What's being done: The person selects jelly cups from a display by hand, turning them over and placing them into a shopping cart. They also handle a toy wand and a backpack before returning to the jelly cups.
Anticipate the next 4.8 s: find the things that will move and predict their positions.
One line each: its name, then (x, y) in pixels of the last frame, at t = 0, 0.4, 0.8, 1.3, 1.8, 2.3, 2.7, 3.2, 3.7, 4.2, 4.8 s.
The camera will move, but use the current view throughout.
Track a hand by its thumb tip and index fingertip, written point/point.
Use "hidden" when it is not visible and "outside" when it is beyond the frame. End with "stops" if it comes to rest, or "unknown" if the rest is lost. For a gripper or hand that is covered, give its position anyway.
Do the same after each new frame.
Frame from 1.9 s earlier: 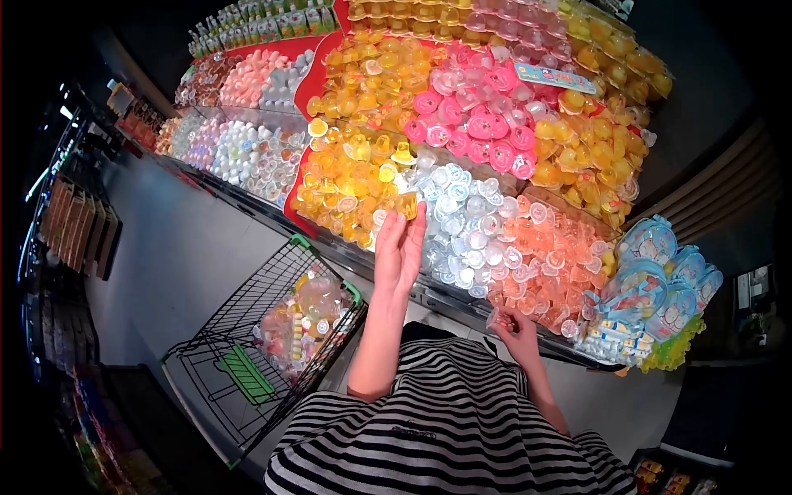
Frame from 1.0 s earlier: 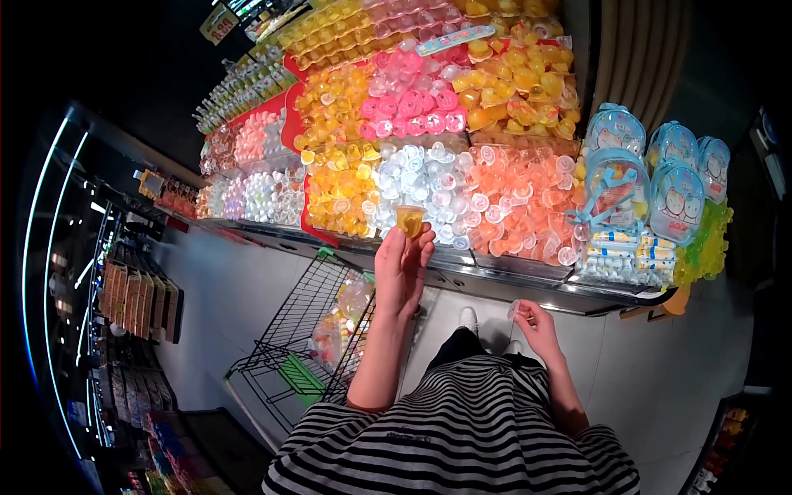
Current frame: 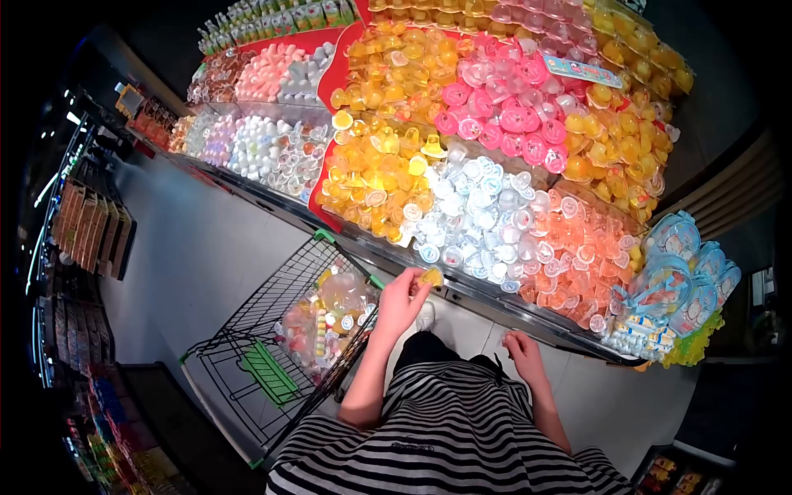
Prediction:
small yellow jelly cup: (432, 277) (383, 168) (385, 160) (386, 161) hidden hidden hidden hidden hidden hidden hidden
small peach jelly cup: (506, 340) hidden hidden hidden hidden (572, 302) (560, 315) (563, 313) (526, 289) (470, 258) (444, 253)
left hand: (428, 284)/(423, 276) (390, 171)/(382, 163) (392, 170)/(383, 156) (396, 171)/(388, 158) (395, 172)/(383, 152) (566, 301)/(563, 294) (567, 330)/(564, 308) (568, 329)/(576, 302) (523, 296)/(519, 274) (480, 269)/(471, 247) (452, 256)/(452, 243)
right hand: (507, 339)/(504, 338) (451, 295)/(451, 295) (457, 293)/(455, 292) (492, 287)/(487, 282) (552, 301)/(554, 289) (570, 313)/(575, 296) (571, 323)/(567, 312) (569, 315)/(566, 300) (540, 302)/(534, 287) (528, 163)/(526, 148) (479, 110)/(479, 99)

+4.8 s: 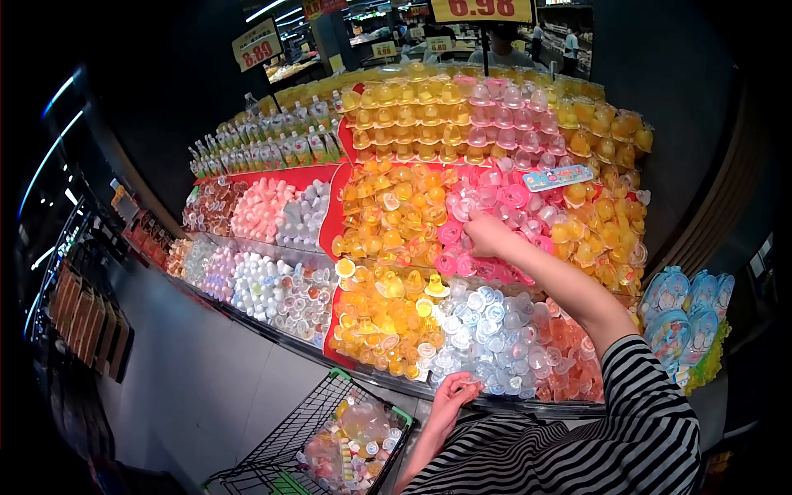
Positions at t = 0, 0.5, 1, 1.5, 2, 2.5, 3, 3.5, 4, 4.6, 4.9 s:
small peach jelly cup: (465, 386) (474, 383) (511, 385) (527, 378) (512, 380) (516, 375) (532, 390) (521, 431) (479, 459) (451, 477) (442, 485)
large pink-lidded jelly cup: (471, 218) (508, 240) (540, 390) (546, 382) (558, 366) (568, 370) (613, 390) (593, 409) (567, 407) (515, 434) (533, 439)
left hand: (473, 388)/(470, 375) (478, 386)/(475, 371) (524, 386)/(521, 379) (542, 380)/(539, 370) (520, 373)/(521, 372) (522, 368)/(523, 367) (539, 383)/(540, 382) (527, 423)/(527, 421) (485, 451)/(485, 449) (457, 470)/(458, 468) (447, 479)/(448, 476)
right hand: (474, 246)/(472, 235) (506, 253)/(510, 225) (535, 398)/(536, 379) (550, 377)/(540, 377) (567, 370)/(555, 360) (579, 363)/(563, 363) (632, 370)/(605, 375) (595, 394)/(586, 402) (596, 400)/(576, 404) (525, 430)/(508, 428) (538, 429)/(530, 429)

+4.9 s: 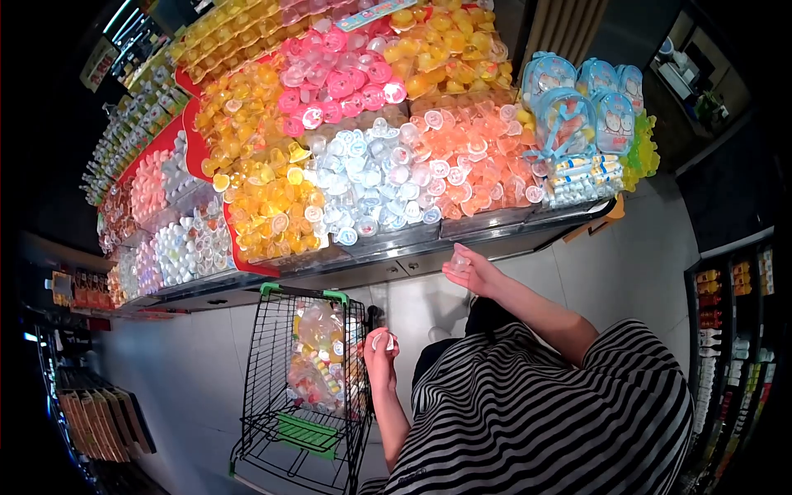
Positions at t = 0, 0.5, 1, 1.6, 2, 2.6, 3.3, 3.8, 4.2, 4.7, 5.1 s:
small peach jelly cup: (384, 343) (399, 306) (405, 262) (393, 225) (337, 208) (295, 228) (360, 200) (472, 176) (517, 179) (524, 174) (520, 164)
large pink-lidded jelly cup: (460, 261) (398, 159) (455, 233) (436, 182) (365, 145) (285, 97) hidden hidden hidden hidden hidden
small peach jelly cup: hidden hidden hidden hidden hidden hidden hidden hidden (487, 144) (454, 86) (451, 92)
left hand: (384, 333)/(385, 330) (400, 296)/(403, 295) (406, 248)/(408, 249) (380, 211)/(391, 218) (334, 193)/(341, 201) (296, 216)/(300, 219) (345, 197)/(359, 191) (439, 156)/(440, 149) (487, 142)/(490, 134) (446, 85)/(452, 86) (439, 89)/(444, 88)
right hand: (459, 247)/(452, 253) (468, 161)/(429, 168) (450, 218)/(441, 232) (442, 180)/(425, 183) (366, 158)/(357, 135) (301, 108)/(283, 89) (356, 209)/(351, 187) (478, 173)/(463, 174) (509, 178)/(506, 176) (527, 169)/(526, 169) (514, 168)/(512, 159)

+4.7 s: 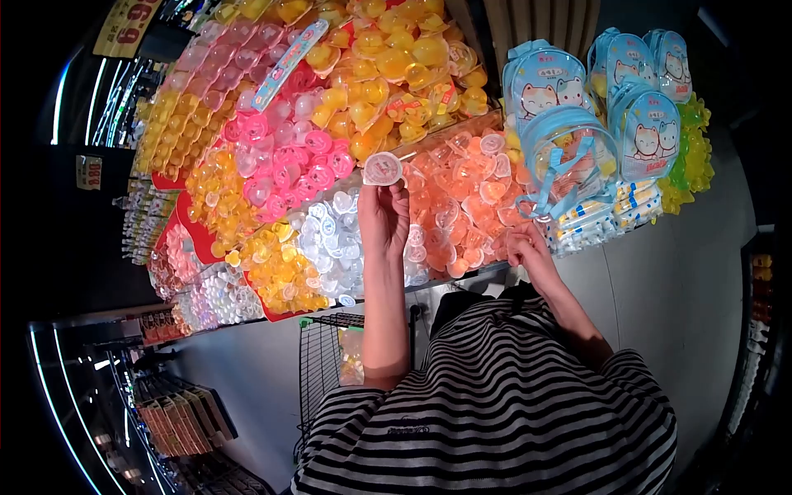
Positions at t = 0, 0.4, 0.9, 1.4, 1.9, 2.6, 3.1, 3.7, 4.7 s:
small peach jelly cup: (507, 245) (502, 231) (492, 227) (443, 252) (366, 280) (335, 306) (341, 305) (312, 291) (320, 301)
small peach jelly cup: (382, 170) (381, 180) (467, 229) (429, 256) (359, 287) (330, 309) (334, 305) (307, 294) hidden
small white-lidded orange jelly cup: (212, 198) (212, 198) (212, 198) (212, 198) (212, 198) (212, 199) (216, 193) (258, 264) (337, 300)
left hand: (370, 174)/(380, 169) (361, 187)/(371, 175) (462, 233)/(463, 220) (431, 265)/(430, 248) (308, 286)/(312, 279) (207, 214)/(196, 209) (212, 206)/(201, 202) (248, 281)/(240, 266) (311, 304)/(322, 296)
right hand: (512, 239)/(512, 236) (493, 240)/(494, 222) (483, 237)/(482, 215) (437, 271)/(430, 245) (362, 290)/(360, 275) (331, 311)/(332, 298) (335, 309)/(337, 295) (307, 299)/(309, 281) (318, 316)/(310, 297)

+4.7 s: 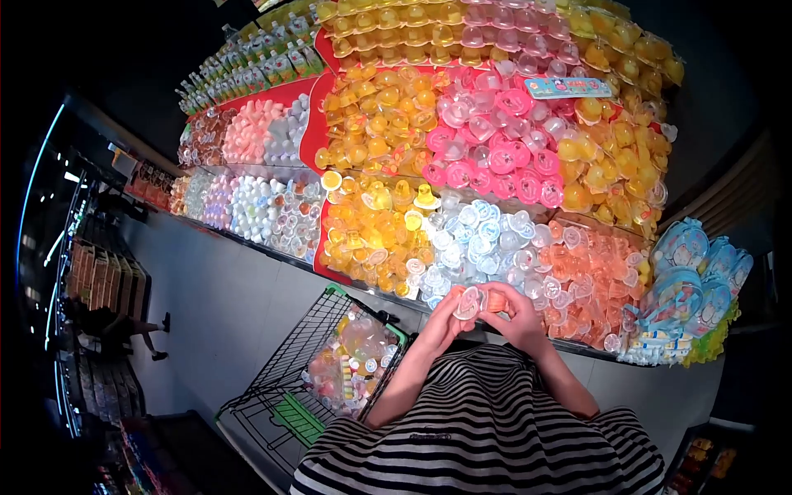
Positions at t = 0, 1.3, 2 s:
small peach jelly cup: (495, 301) (583, 303) (603, 312)
small white-lidded orange jelly cup: (468, 303) (545, 320) (539, 292)
left hand: (455, 294)/(470, 293) (564, 315)/(562, 314) (548, 294)/(549, 282)
right hand: (482, 314)/(481, 289) (578, 308)/(585, 295) (597, 321)/(605, 302)

